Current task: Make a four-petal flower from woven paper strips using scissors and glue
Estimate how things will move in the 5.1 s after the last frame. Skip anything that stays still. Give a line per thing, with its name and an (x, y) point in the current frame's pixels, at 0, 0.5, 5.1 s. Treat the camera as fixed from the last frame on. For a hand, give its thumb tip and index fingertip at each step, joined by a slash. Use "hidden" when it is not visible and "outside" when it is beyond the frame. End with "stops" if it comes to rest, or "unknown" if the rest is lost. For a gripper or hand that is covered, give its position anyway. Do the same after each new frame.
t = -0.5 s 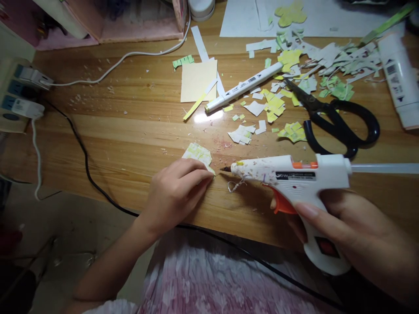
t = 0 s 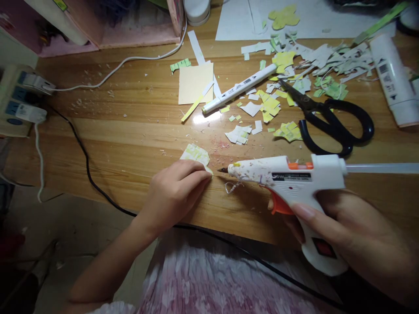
yellow-green woven paper piece: (195, 159) (196, 159) (186, 168)
left hand: (205, 181)/(210, 178) (206, 176)/(210, 176) (193, 225)/(202, 186)

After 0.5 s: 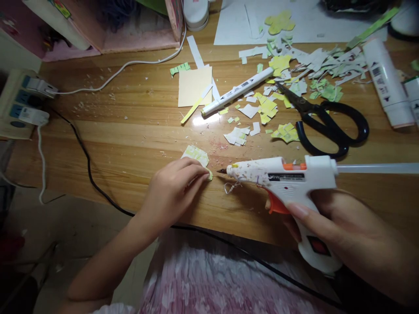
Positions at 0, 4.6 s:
yellow-green woven paper piece: (196, 160) (186, 168)
left hand: (206, 177)/(210, 177) (193, 224)/(202, 187)

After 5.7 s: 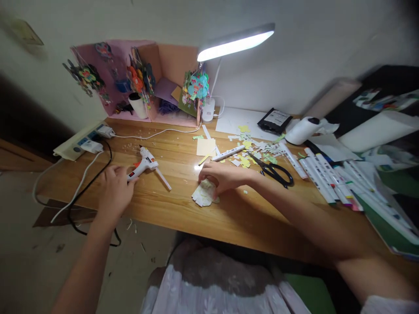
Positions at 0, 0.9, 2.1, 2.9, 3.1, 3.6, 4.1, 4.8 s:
yellow-green woven paper piece: (204, 193) (257, 164) (257, 172) (259, 170) (260, 171) (276, 163) stops
left hand: (138, 176)/(133, 168) (252, 177)/(243, 178) (246, 175)/(242, 180) (252, 178)/(246, 181) (250, 177)/(241, 184) (239, 162)/(239, 168) (254, 176)/(244, 188) (252, 176)/(242, 187)
right hand: (213, 198)/(202, 185) (258, 163)/(259, 164) (251, 175)/(249, 169) (253, 172)/(253, 167) (252, 174)/(251, 170) (268, 162)/(277, 155) (246, 184)/(251, 181) (256, 173)/(258, 179)

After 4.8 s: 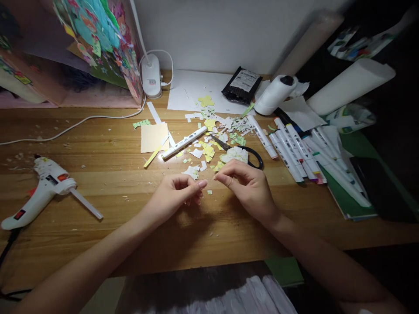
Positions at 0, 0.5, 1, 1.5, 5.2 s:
left hand: (209, 182)/(198, 199) (211, 187)/(199, 202) (209, 186)/(199, 202) (212, 188)/(199, 207) (208, 176)/(215, 172)
right hand: (215, 177)/(218, 186) (214, 179)/(216, 190) (206, 190)/(207, 190) (208, 191)/(210, 196) unknown

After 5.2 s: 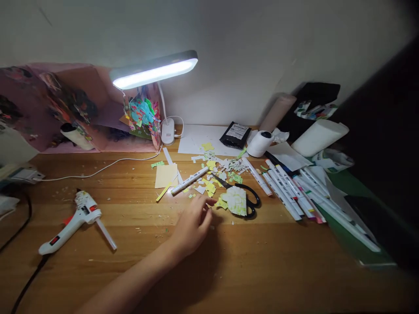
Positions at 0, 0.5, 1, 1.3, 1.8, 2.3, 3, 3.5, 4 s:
yellow-green woven paper piece: (235, 200) (235, 200) (235, 200) (234, 201) (228, 217) (229, 226) (229, 227) (232, 227) (233, 226)
left hand: (210, 211)/(216, 207) (210, 214)/(218, 210) (211, 214)/(218, 214) (211, 214)/(218, 216) (218, 211)/(220, 207) (222, 225)/(227, 225) (223, 229)/(229, 224) (221, 229)/(228, 225) unknown

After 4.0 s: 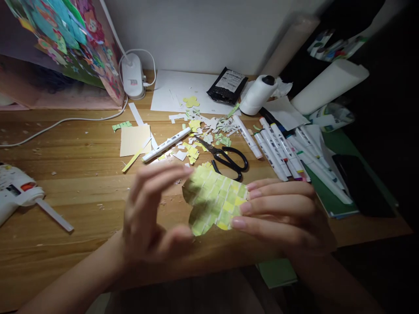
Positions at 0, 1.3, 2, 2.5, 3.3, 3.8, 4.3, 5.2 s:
yellow-green woven paper piece: (213, 200) (191, 178) (168, 186) (175, 234) (244, 146) (229, 154) (225, 157) (228, 158)
right hand: (239, 220)/(229, 226) (209, 199)/(216, 192) (194, 212)/(195, 203) (208, 224)/(199, 231) (245, 160)/(262, 162) (235, 167)/(249, 168) stops

